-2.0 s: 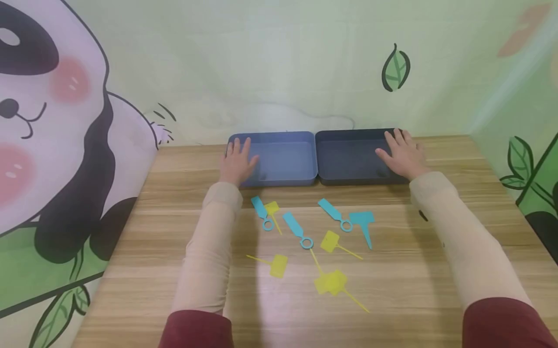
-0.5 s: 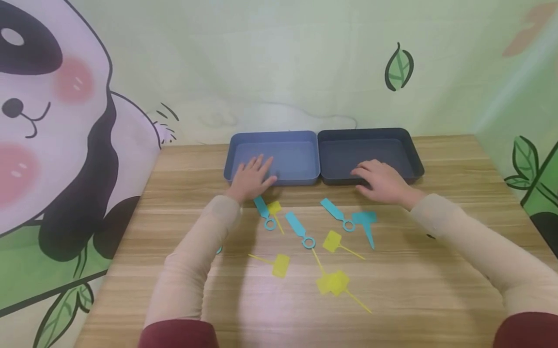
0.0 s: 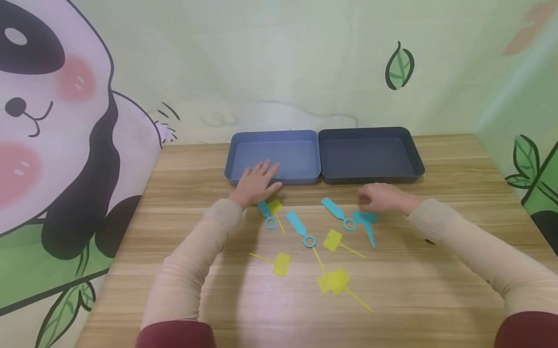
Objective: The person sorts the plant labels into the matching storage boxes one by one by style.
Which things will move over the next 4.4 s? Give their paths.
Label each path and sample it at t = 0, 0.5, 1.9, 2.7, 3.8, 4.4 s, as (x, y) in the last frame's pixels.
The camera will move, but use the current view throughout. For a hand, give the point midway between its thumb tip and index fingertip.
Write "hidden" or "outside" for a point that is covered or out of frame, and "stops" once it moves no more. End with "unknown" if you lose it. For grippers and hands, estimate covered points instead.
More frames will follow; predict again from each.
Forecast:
teal T-shaped plant label: (367, 222) (367, 222) (366, 221) (381, 222) (376, 201) (373, 171)
left hand: (277, 173) (262, 164) (244, 166) (237, 166) (236, 167) unknown
right hand: (351, 204) (356, 212) (359, 215) (365, 211) (364, 194) (366, 164)

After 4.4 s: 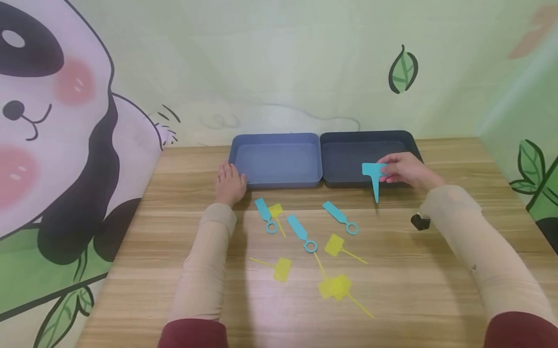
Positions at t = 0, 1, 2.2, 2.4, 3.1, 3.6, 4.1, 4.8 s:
teal T-shaped plant label: (375, 175) (372, 154) (360, 166) stops
right hand: (368, 168) (369, 156) (363, 163) (366, 164) (363, 159) (351, 162) (334, 181) (334, 212)

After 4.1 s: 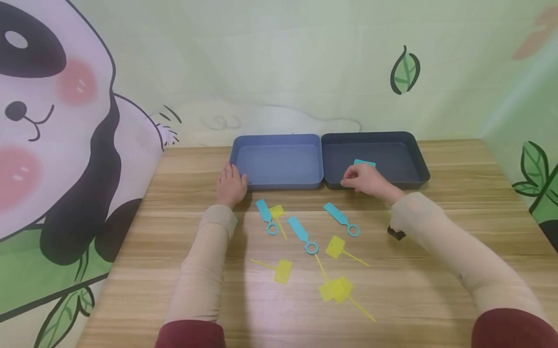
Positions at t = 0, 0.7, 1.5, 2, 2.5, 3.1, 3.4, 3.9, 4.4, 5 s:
teal ring plant label: (341, 218) (341, 218) (340, 217) (339, 216) (339, 219) (336, 211) (328, 193) (321, 173) (321, 167) (315, 161)
right hand: (336, 182) (335, 213) (336, 215) (334, 215) (334, 216) (333, 207) (326, 192) (318, 175) (317, 169) (312, 164)

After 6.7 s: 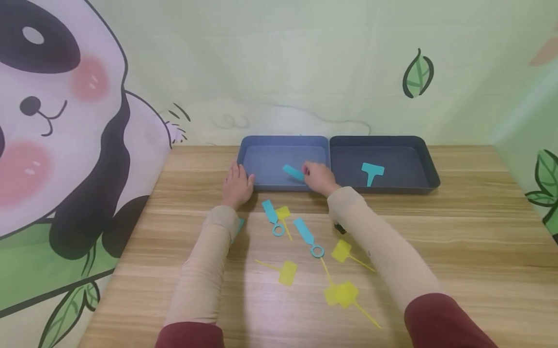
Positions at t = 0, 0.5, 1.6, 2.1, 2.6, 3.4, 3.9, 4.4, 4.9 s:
yellow plant label with thin stem: (348, 295) (348, 295) (348, 295) (348, 295) (348, 295) (348, 295) (348, 295) (344, 289) (342, 275)
yellow plant label with thin stem: (334, 295) (334, 295) (334, 295) (334, 295) (334, 295) (334, 295) (334, 295) (333, 289) (332, 277)
right hand: (300, 175) (303, 173) (298, 171) (300, 175) (297, 169) (311, 211) (322, 263) (325, 272) (326, 261)

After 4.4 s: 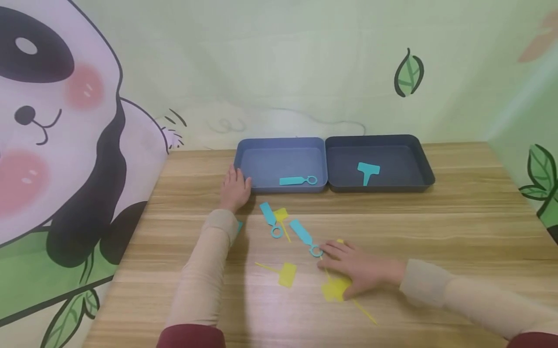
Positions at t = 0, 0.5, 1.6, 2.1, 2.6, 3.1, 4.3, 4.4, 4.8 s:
yellow plant label with thin stem: (342, 289) (340, 275) (343, 260) (341, 257) (342, 254) (343, 249) (355, 203) (357, 197) (368, 175)
yellow plant label with thin stem: (331, 289) (330, 277) (333, 261) stops
right hand: (323, 272) (323, 261) (336, 253) (339, 252) (340, 250) (342, 242) (352, 199) (354, 193) (365, 173)

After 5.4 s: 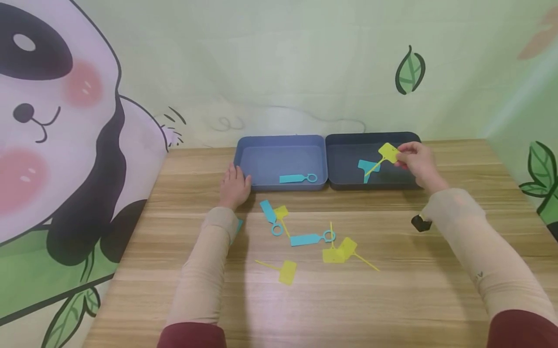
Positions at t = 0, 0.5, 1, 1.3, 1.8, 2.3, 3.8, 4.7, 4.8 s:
yellow plant label with thin stem: (390, 153) (397, 151) (398, 154) (394, 155) (390, 161) (388, 165) (389, 171) stops
right hand: (384, 155) (391, 155) (393, 157) (389, 158) (386, 162) (385, 165) (376, 161) (348, 190) (346, 195)

